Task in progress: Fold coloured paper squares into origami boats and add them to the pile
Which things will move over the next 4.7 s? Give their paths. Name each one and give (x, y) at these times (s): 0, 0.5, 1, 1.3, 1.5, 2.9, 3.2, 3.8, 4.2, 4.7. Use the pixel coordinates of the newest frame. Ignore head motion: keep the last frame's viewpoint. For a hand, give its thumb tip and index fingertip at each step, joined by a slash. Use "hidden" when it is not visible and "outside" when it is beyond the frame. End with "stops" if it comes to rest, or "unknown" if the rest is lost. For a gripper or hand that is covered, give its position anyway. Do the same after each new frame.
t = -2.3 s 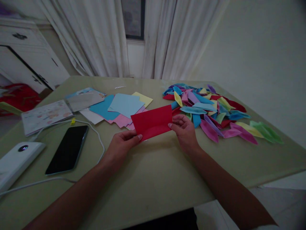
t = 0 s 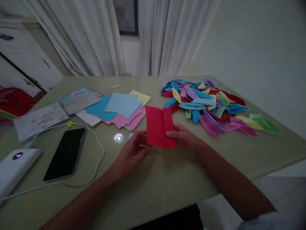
red paper square: (161, 127) (155, 134) (155, 136) (156, 138) (153, 134) (151, 129) (150, 130) (151, 126) stops
left hand: (154, 148)/(152, 133) (149, 145)/(138, 119) (149, 149)/(151, 137) (149, 147)/(150, 136) (147, 143)/(145, 131) (146, 139)/(144, 127) (143, 135)/(142, 127) (141, 133)/(138, 126) (144, 137)/(140, 125) (143, 135)/(141, 125)
right hand: (165, 134)/(159, 130) (166, 126)/(164, 119) (165, 122)/(164, 122) (168, 120)/(163, 124) (168, 128)/(161, 123) (163, 128)/(161, 127) (162, 133)/(161, 130) (165, 125)/(166, 129) (165, 124)/(171, 123) (165, 123)/(169, 114)

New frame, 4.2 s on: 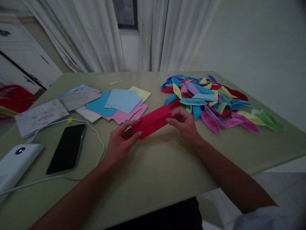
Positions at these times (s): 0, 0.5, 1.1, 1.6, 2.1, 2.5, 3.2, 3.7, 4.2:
red paper square: (153, 121) (153, 122) (153, 125) (152, 123) (152, 123) (152, 123) (155, 119) (162, 124) (156, 121)
left hand: (144, 132)/(140, 121) (143, 130)/(141, 121) (143, 131)/(141, 122) (140, 128)/(134, 116) (142, 129)/(137, 123) (141, 130)/(139, 127) (146, 130)/(143, 129) (152, 136)/(148, 135) (145, 131)/(142, 129)
right hand: (165, 120)/(172, 119) (165, 118)/(169, 110) (163, 121)/(165, 114) (164, 119)/(167, 113) (164, 119)/(167, 113) (164, 119)/(167, 112) (167, 124)/(161, 114) (169, 115)/(160, 114) (174, 113)/(168, 112)

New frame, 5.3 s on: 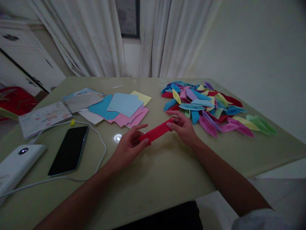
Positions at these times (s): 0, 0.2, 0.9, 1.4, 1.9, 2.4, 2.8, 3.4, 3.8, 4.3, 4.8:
red paper square: (157, 132) (155, 142) (160, 150) (158, 133) (136, 143) (142, 140) (156, 122) (155, 129) (156, 129) (157, 128) (154, 123)
left hand: (150, 139)/(149, 128) (156, 146)/(157, 146) (163, 151)/(162, 159) (154, 140)/(155, 148) (150, 139)/(154, 132) (141, 131)/(151, 128) (116, 116)/(128, 112) (138, 127)/(133, 128) (140, 131)/(136, 132) (142, 132)/(143, 125) (137, 128)/(136, 119)
right hand: (168, 123)/(166, 113) (161, 133)/(160, 118) (186, 110)/(167, 124) (170, 118)/(167, 122) (154, 137)/(153, 137) (157, 137)/(156, 136) (164, 123)/(165, 127) (164, 123)/(161, 120) (165, 122)/(163, 118) (170, 115)/(164, 118) (166, 123)/(173, 116)

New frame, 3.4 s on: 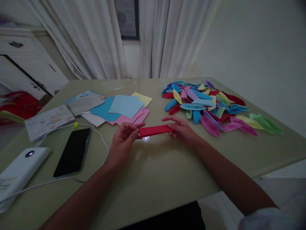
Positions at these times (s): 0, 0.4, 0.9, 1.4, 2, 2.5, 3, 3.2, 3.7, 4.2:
red paper square: (156, 130) (158, 130) (158, 129) (156, 124) (151, 125) (147, 134) stops
left hand: (140, 129)/(135, 130) (142, 133)/(138, 134) (144, 134)/(145, 127) (139, 129)/(137, 120) (143, 133)/(134, 116) (129, 122)/(129, 127) (135, 132)/(138, 128) (140, 136)/(138, 129) (142, 139)/(147, 137) (146, 143)/(150, 137)
right hand: (166, 124)/(163, 120) (167, 123)/(164, 119) (171, 116)/(165, 119) (167, 124)/(174, 117) (166, 126)/(164, 128) (161, 134)/(158, 131) (161, 132)/(158, 127) (162, 133)/(157, 130) (156, 152)/(151, 151) (157, 149)/(155, 149)

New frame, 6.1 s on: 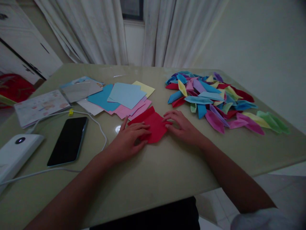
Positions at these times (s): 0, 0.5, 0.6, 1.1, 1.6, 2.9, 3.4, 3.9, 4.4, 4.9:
red paper square: (150, 126) (152, 123) (151, 122) (151, 122) (151, 123) (151, 124) (159, 129) (156, 131) (155, 128) (154, 129)
left hand: (145, 140)/(152, 134) (151, 140)/(155, 135) (151, 140)/(154, 137) (153, 142)/(154, 141) (148, 141)/(154, 141) (149, 148)/(155, 143) (151, 146)/(152, 145) (150, 146)/(157, 141) (157, 156)/(162, 143) (156, 154)/(163, 145)
right hand: (165, 126)/(163, 125) (161, 135)/(154, 132) (160, 138)/(153, 133) (160, 145)/(158, 142) (162, 140)/(158, 141) (163, 145)/(159, 146) (171, 136)/(170, 136) (170, 140)/(165, 141) (165, 141)/(165, 142) (163, 138)/(166, 139)

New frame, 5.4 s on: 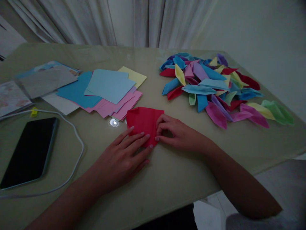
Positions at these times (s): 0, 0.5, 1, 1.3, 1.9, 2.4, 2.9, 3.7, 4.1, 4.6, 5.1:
red paper square: (145, 127) (144, 127) (143, 127) (143, 127) (144, 127) (143, 127) (145, 127) (156, 154) (157, 156) stops
left hand: (147, 158)/(153, 148) (146, 154)/(154, 145) (146, 155)/(155, 146) (146, 154)/(154, 144) (144, 154)/(155, 145) (145, 154)/(155, 144) (145, 154)/(155, 145) (148, 157)/(153, 141) (151, 161)/(153, 143) stops
right hand: (156, 138)/(159, 139) (156, 137)/(159, 137) (156, 136)/(160, 136) (157, 136)/(160, 136) (156, 137)/(160, 136) (157, 138)/(160, 134) (164, 126)/(164, 124) (155, 131)/(155, 121) (157, 132)/(152, 132) (158, 134)/(153, 135) (161, 137)/(154, 138)

